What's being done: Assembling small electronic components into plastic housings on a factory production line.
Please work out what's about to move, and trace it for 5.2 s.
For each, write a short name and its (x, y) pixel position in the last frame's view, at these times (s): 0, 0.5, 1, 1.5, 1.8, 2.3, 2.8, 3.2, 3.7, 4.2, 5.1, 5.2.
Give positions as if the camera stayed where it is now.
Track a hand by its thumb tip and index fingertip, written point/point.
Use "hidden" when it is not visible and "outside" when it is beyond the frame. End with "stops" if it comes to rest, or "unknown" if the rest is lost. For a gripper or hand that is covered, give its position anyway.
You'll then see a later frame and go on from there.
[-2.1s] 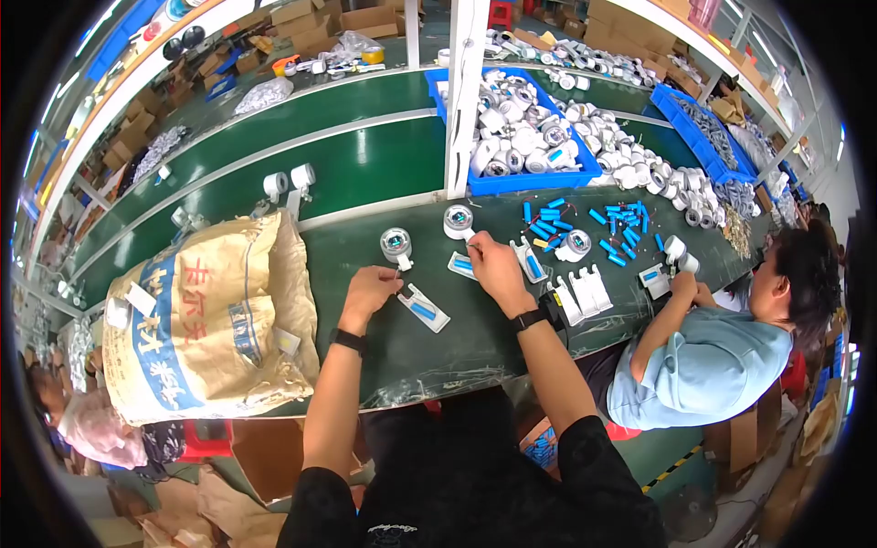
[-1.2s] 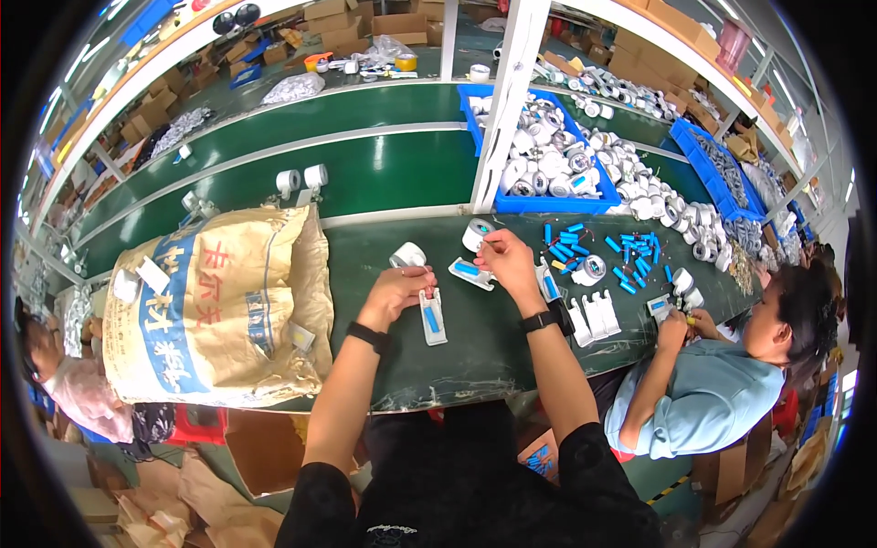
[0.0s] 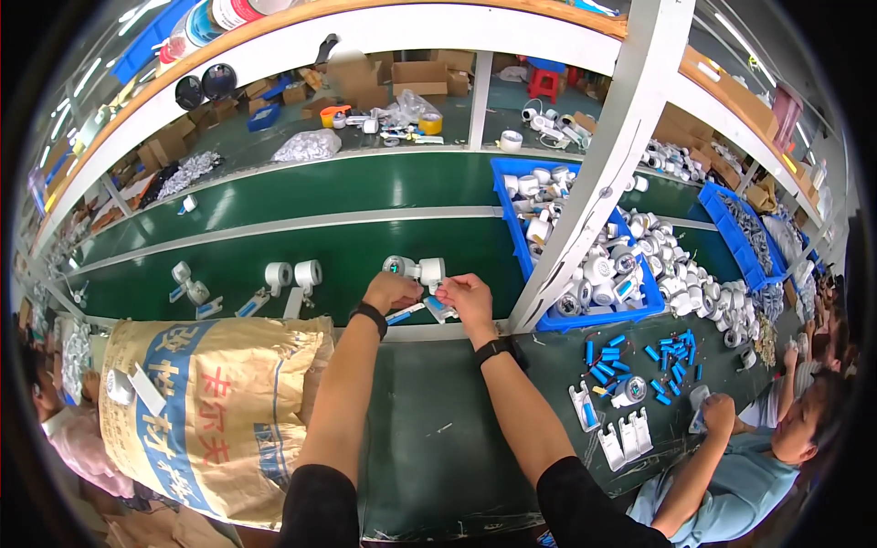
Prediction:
white mini fan with wired battery handle: (397, 269) (386, 272) (377, 278) (363, 280) (367, 286) (353, 283) (332, 272) (310, 282) (319, 265) (319, 253) stops
white mini fan with wired battery handle: (432, 273) (420, 275) (411, 277) (404, 280) (379, 281) stops
white mini fan with wired battery handle: hidden (546, 381) (546, 381) (546, 381) (546, 381) (546, 381) (546, 381) (546, 381) (546, 381) (546, 381) (506, 379) (480, 383)
left hand: (421, 288)/(418, 289) (408, 292)/(408, 289) (397, 295)/(398, 293) (360, 278)/(356, 283) (362, 273)/(354, 280) (396, 267)/(376, 251) (352, 258)/(341, 249) (329, 259)/(311, 248) (341, 277)/(313, 255) (320, 228)/(301, 213) (512, 389)/(500, 357) (489, 394)/(475, 363)
right hand: (446, 279)/(448, 279) (429, 289)/(432, 290) (422, 291)/(425, 291) (433, 280)/(437, 271) (459, 355)/(456, 340) (462, 437)/(457, 432) (452, 443)/(450, 438) (457, 444)/(455, 438) (460, 442)/(455, 436) (462, 436)/(457, 428) (527, 450)/(538, 432) (514, 456)/(519, 435)

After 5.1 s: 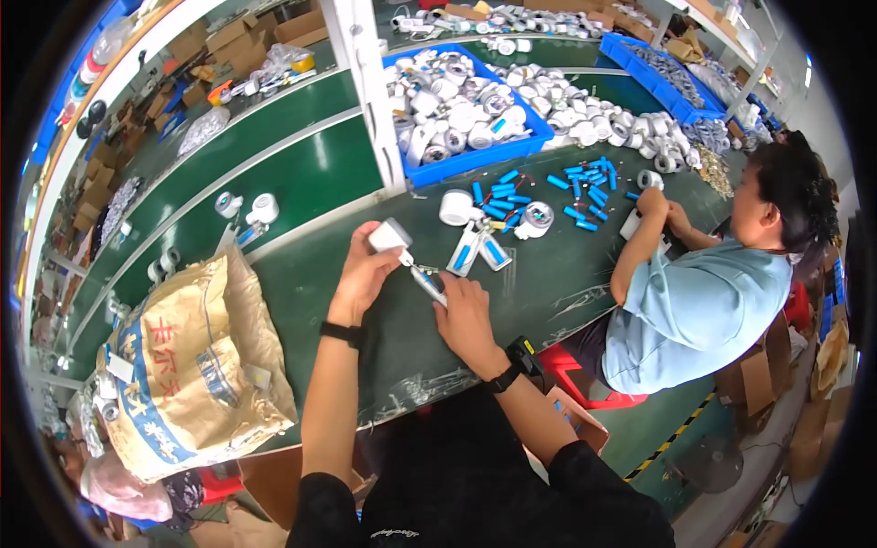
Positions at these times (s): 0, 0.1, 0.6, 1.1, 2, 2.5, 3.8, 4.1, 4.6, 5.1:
white mini fan with wired battery handle: (391, 240) (364, 250) (327, 288) (323, 288) (313, 288) (321, 284) (317, 287) (281, 239) (252, 196) (234, 207)
white mini fan with wired battery handle: (536, 219) (536, 219) (536, 219) (536, 219) (536, 219) (536, 219) (536, 219) (536, 219) (525, 220) (498, 199)
left hand: (396, 245)/(380, 222) (369, 254)/(355, 234) (336, 291)/(322, 269) (343, 310)/(356, 317) (340, 313)/(345, 307) (350, 309)/(356, 305) (335, 296)/(294, 299) (291, 240)/(260, 235) (262, 197)/(241, 205) (433, 231)/(428, 209)
right hand: (441, 307)/(442, 283) (430, 316)/(423, 291) (412, 336)/(399, 302) (363, 320)/(361, 314) (365, 307)/(354, 285) (373, 268)/(365, 260) (369, 273)/(359, 266) (366, 269)/(355, 260) (514, 217)/(532, 186) (492, 218)/(511, 177)

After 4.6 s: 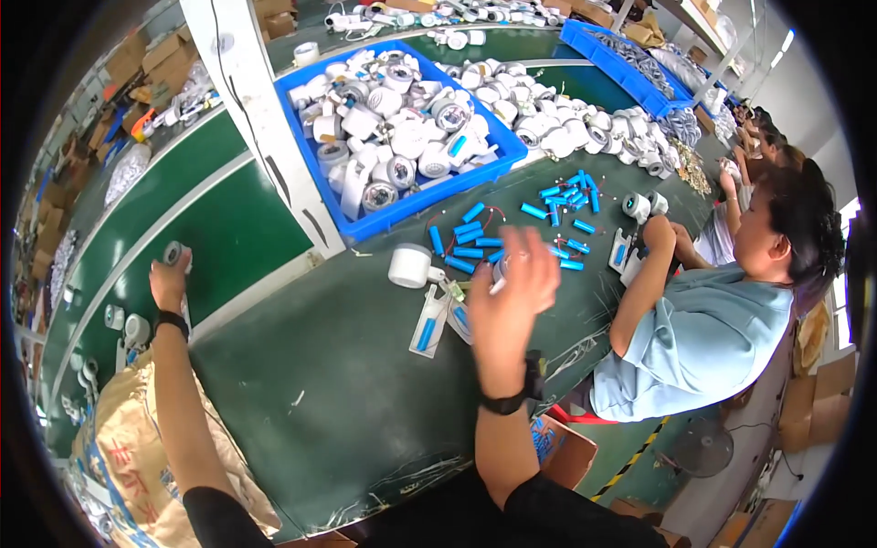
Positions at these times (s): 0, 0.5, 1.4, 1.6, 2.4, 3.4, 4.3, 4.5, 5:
white mini fan with wired battery handle: (177, 256) (109, 420) stops
white mini fan with wired battery handle: (502, 271) (471, 275) (285, 322) (287, 319) (286, 326) (284, 326) (284, 325) (283, 326) (275, 333)
left hand: (188, 254)/(169, 264) (386, 322)/(376, 286) (307, 371)/(287, 356) (305, 368)/(288, 357) (292, 369)/(283, 362) (299, 370)/(289, 366) (298, 379)/(296, 363) (298, 380)/(299, 366) (280, 379)/(292, 371)
right hand: (488, 273)/(511, 233) (464, 292)/(487, 236) (289, 338)/(288, 295) (291, 337)/(290, 292) (289, 347)/(289, 299) (290, 347)/(288, 298) (288, 347)/(288, 296) (285, 349)/(287, 298) (278, 358)/(281, 306)

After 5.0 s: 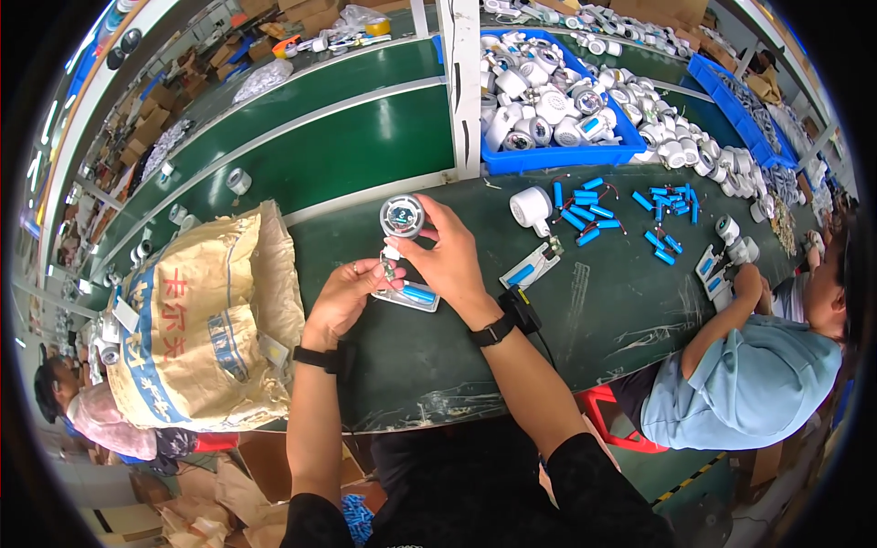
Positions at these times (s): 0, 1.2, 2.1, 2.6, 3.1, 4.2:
white mini fan with wired battery handle: (401, 216) (402, 217) (404, 220) (396, 179) (374, 132) (334, 155)
white mini fan with wired battery handle: (530, 207) (530, 207) (530, 207) (530, 207) (530, 207) (387, 272)
left hand: (382, 267)/(394, 266) (388, 273)/(384, 261) (386, 274)/(381, 264) (369, 224)/(372, 214) (340, 161)/(346, 146) (390, 278)/(381, 256)

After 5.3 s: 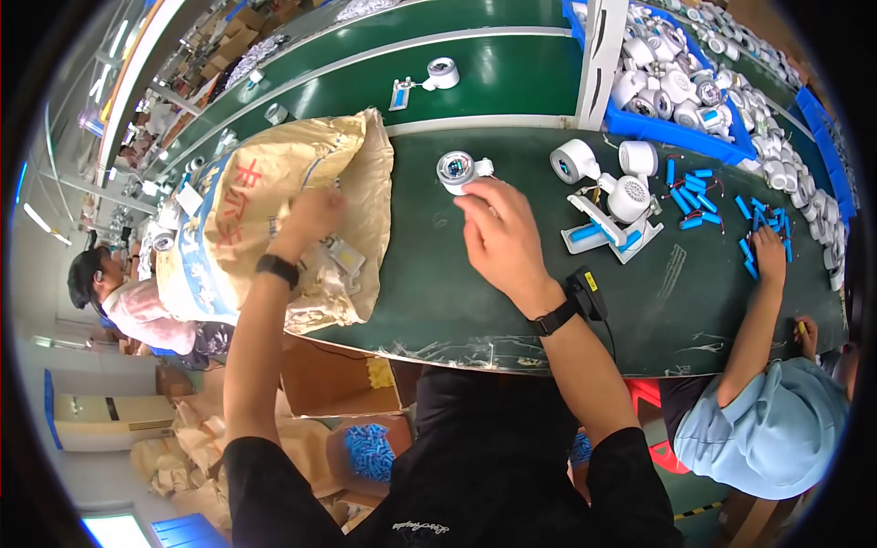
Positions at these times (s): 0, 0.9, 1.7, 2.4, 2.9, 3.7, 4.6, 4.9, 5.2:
large printed brown sack: (274, 219) (285, 215) (254, 230) (267, 230) stops
white plastic cover with yellow strip: hidden hidden (453, 212) (501, 307) (493, 298) (506, 304) (713, 279) stops
white plastic cover with yellow strip: hidden hidden hidden (449, 213) (449, 213) (449, 213) (449, 213) (461, 227) (498, 289)
left hand: (327, 203)/(325, 189) (319, 200)/(308, 196) (378, 266)/(388, 249) (473, 261)/(517, 270) (465, 255)/(503, 260) (478, 261)/(516, 267) (439, 188)/(437, 170) (439, 234)/(453, 219) (461, 303)/(484, 273)
right hand: (476, 216)/(466, 201) (447, 246)/(443, 238) (472, 239)/(465, 216) (520, 290)/(493, 285) (505, 327)/(496, 315) (521, 321)/(520, 314) (640, 364)/(635, 374) (537, 311)/(537, 304) (501, 288)/(501, 292)

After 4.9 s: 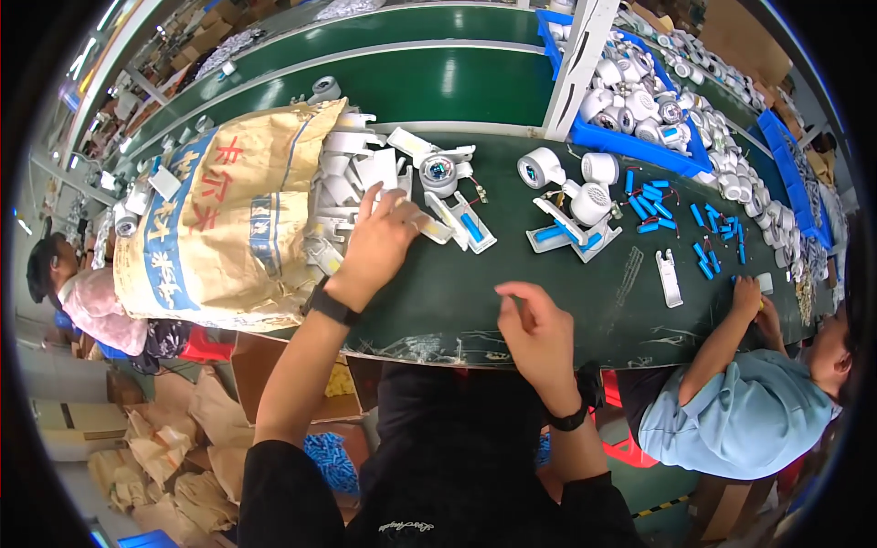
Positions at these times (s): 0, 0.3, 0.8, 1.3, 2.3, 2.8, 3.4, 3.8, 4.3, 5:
white plastic cover with yellow strip: (429, 226) (467, 285) (474, 295) (474, 301) (657, 280) (657, 280) (657, 280) (657, 280) (657, 280) hidden
white plastic cover with yellow strip: (447, 219) (447, 219) (447, 219) (447, 219) (447, 219) (461, 259) (470, 316) (447, 303) (444, 305) (659, 296)
left hand: (407, 232)/(423, 218) (433, 297)/(457, 266) (438, 257)/(494, 267) (440, 264)/(492, 276) (611, 283)/(614, 256) (444, 233)/(429, 218) (457, 281)/(484, 277) (427, 264)/(459, 250) (424, 267)/(454, 251) (654, 259)/(648, 251)
right hand: (508, 303)/(507, 297) (471, 283)/(469, 288) (495, 327)/(495, 313) (478, 327)/(472, 317) (659, 348)/(639, 370) (538, 312)/(543, 315) (477, 310)/(472, 322) (463, 336)/(458, 320) (460, 336)/(455, 322) (652, 366)/(654, 362)

